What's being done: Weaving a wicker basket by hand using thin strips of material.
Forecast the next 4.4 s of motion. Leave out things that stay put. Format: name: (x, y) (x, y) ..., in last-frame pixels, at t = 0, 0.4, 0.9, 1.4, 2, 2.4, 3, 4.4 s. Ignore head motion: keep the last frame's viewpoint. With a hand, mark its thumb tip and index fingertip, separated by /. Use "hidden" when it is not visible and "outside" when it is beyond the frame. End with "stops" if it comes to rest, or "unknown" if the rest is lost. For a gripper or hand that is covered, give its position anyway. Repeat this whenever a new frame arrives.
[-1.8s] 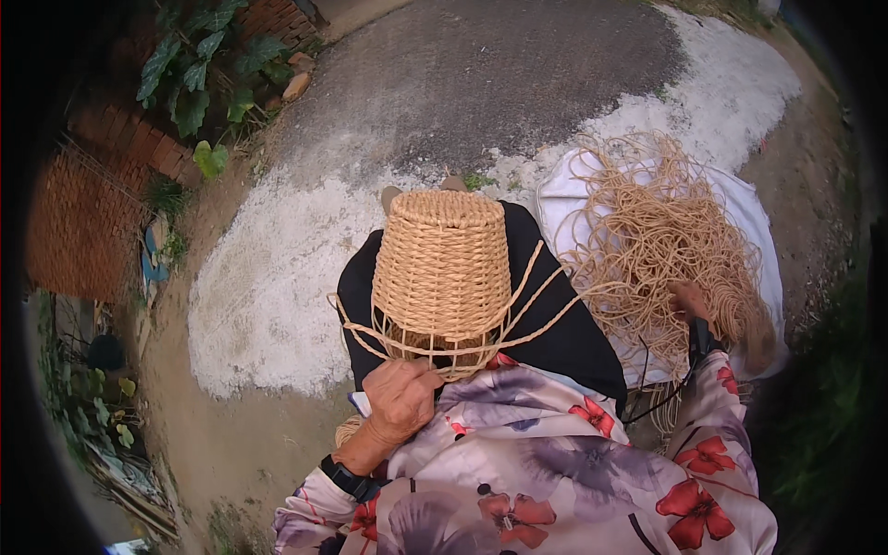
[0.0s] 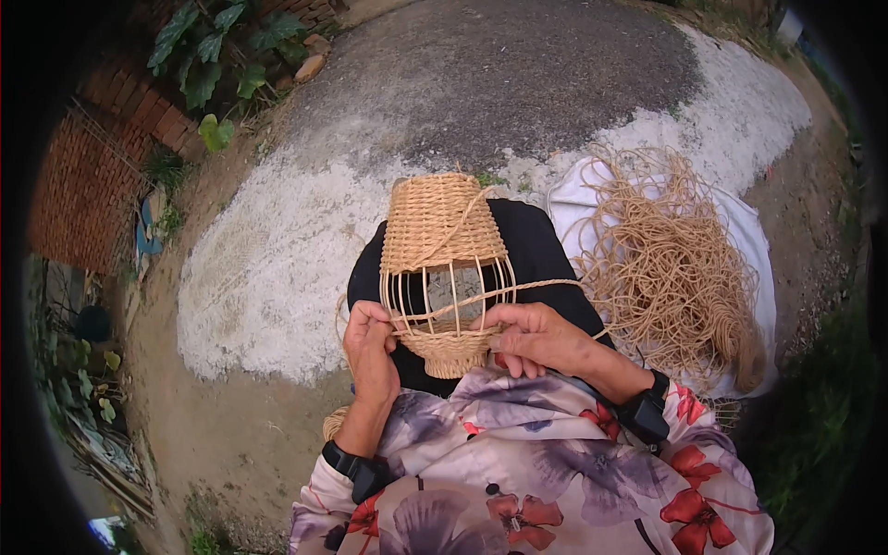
left hand: (386, 323)/(382, 317) (392, 315)/(388, 302) (443, 324)/(439, 319) (444, 328)/(440, 324) (452, 332)/(456, 320) (446, 335)/(451, 326) (409, 327)/(412, 313) (410, 330)/(408, 312)
right hand: (491, 342)/(474, 334) (486, 327)/(471, 327) (489, 325)/(471, 323) (480, 324)/(466, 322) (472, 316)/(468, 327) (494, 322)/(476, 306) (487, 322)/(473, 315) (499, 305)/(488, 301)

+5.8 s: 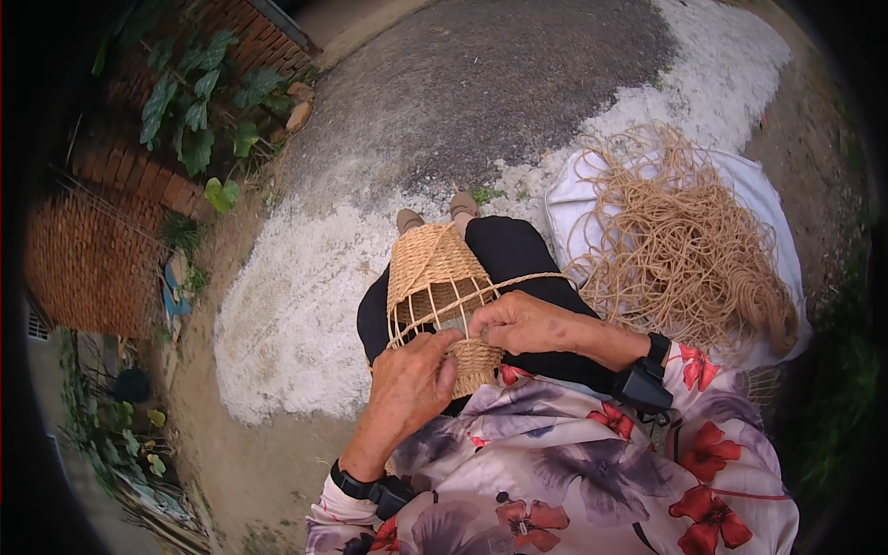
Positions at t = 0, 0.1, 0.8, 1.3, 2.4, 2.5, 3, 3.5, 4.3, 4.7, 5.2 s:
left hand: (449, 363)/(453, 338) (454, 363)/(456, 339) (461, 366)/(465, 349) (459, 366)/(464, 349) (451, 355)/(456, 346) (451, 354)/(456, 347) (449, 351)/(444, 337) (452, 349)/(442, 344) (468, 335)/(462, 324) (469, 336)/(466, 330) (464, 346)/(465, 340)
right hand: (486, 339)/(474, 340) (486, 341)/(476, 345) (500, 346)/(494, 330) (498, 342)/(496, 329) (490, 337)/(486, 332) (489, 343)/(486, 337) (479, 334)/(484, 330) (491, 333)/(498, 330) (499, 326)/(500, 320) (500, 334)/(499, 326) (483, 322)/(483, 318)

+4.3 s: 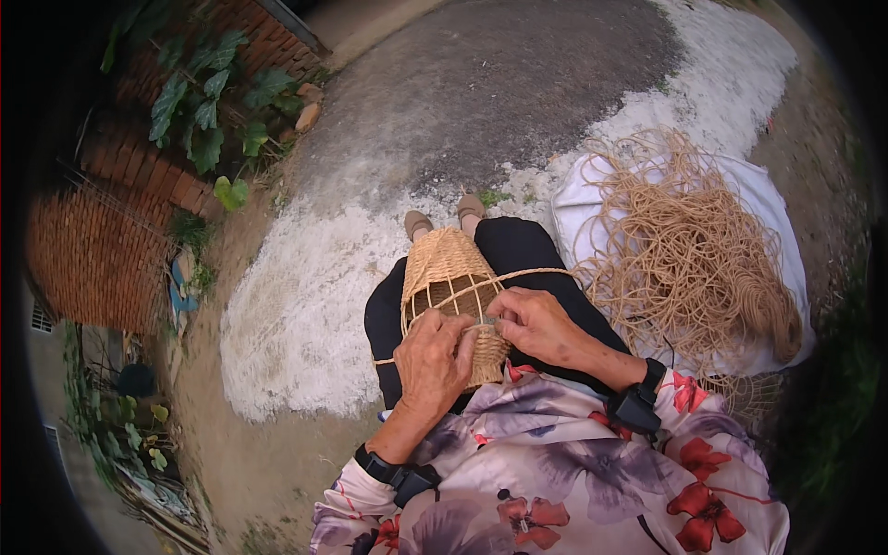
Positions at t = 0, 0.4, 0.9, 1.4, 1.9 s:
right hand: (504, 327)/(504, 321) (504, 334)/(503, 326) (488, 322)/(488, 319) (480, 330)/(483, 324) (484, 329)/(481, 326)

